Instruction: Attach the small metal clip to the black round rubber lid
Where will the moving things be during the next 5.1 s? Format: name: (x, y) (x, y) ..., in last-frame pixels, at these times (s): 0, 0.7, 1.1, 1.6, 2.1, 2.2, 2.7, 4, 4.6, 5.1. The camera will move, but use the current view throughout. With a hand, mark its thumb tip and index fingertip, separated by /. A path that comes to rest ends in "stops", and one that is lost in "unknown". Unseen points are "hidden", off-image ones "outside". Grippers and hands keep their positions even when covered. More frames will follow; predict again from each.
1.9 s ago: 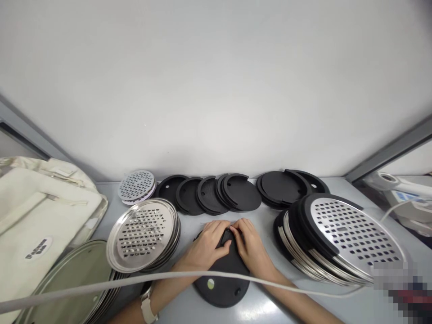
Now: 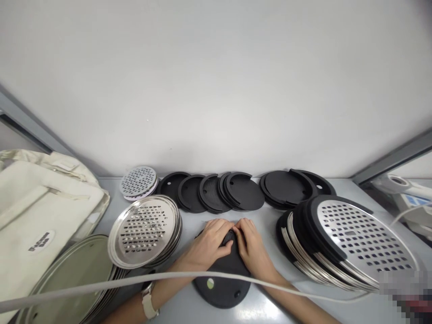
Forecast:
left hand: (231, 242)/(239, 231) (231, 245)/(237, 221) (231, 244)/(237, 224) (231, 245)/(238, 226) (231, 243)/(236, 234) stops

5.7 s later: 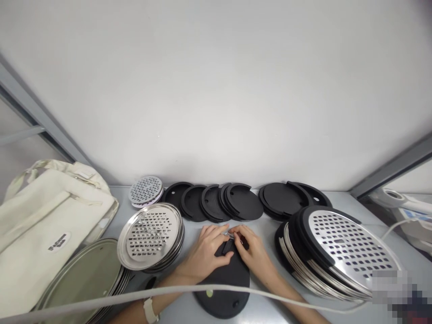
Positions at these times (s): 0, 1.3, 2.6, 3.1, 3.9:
left hand: (229, 253)/(233, 242) (228, 252)/(228, 237) (225, 257)/(222, 258) (225, 258)/(222, 256) (224, 250)/(232, 241)

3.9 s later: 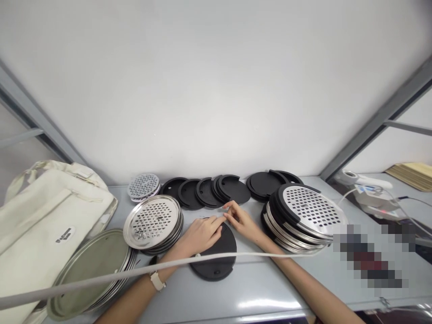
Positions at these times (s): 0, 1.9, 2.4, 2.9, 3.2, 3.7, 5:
right hand: (226, 214)/(224, 210) (380, 277)/(385, 266) (367, 265)/(375, 260) (402, 285)/(397, 273) (401, 283)/(395, 272) (411, 291)/(404, 278) (408, 289)/(431, 288)

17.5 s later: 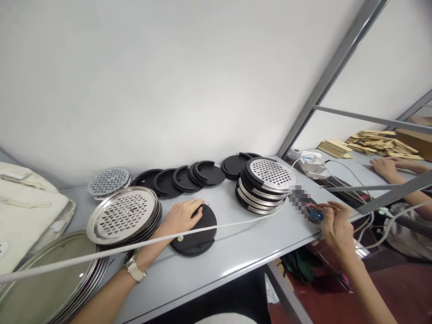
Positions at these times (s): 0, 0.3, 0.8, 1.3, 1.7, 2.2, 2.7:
left hand: (201, 209)/(206, 205) (200, 209)/(205, 205) (201, 209)/(206, 205) (201, 209)/(206, 206) (201, 209)/(205, 207) (200, 209)/(206, 207) (203, 214)/(198, 214)
right hand: (326, 210)/(328, 204) (331, 216)/(328, 208) (225, 235)/(214, 225) (206, 201)/(209, 206) (207, 201)/(213, 207) stops

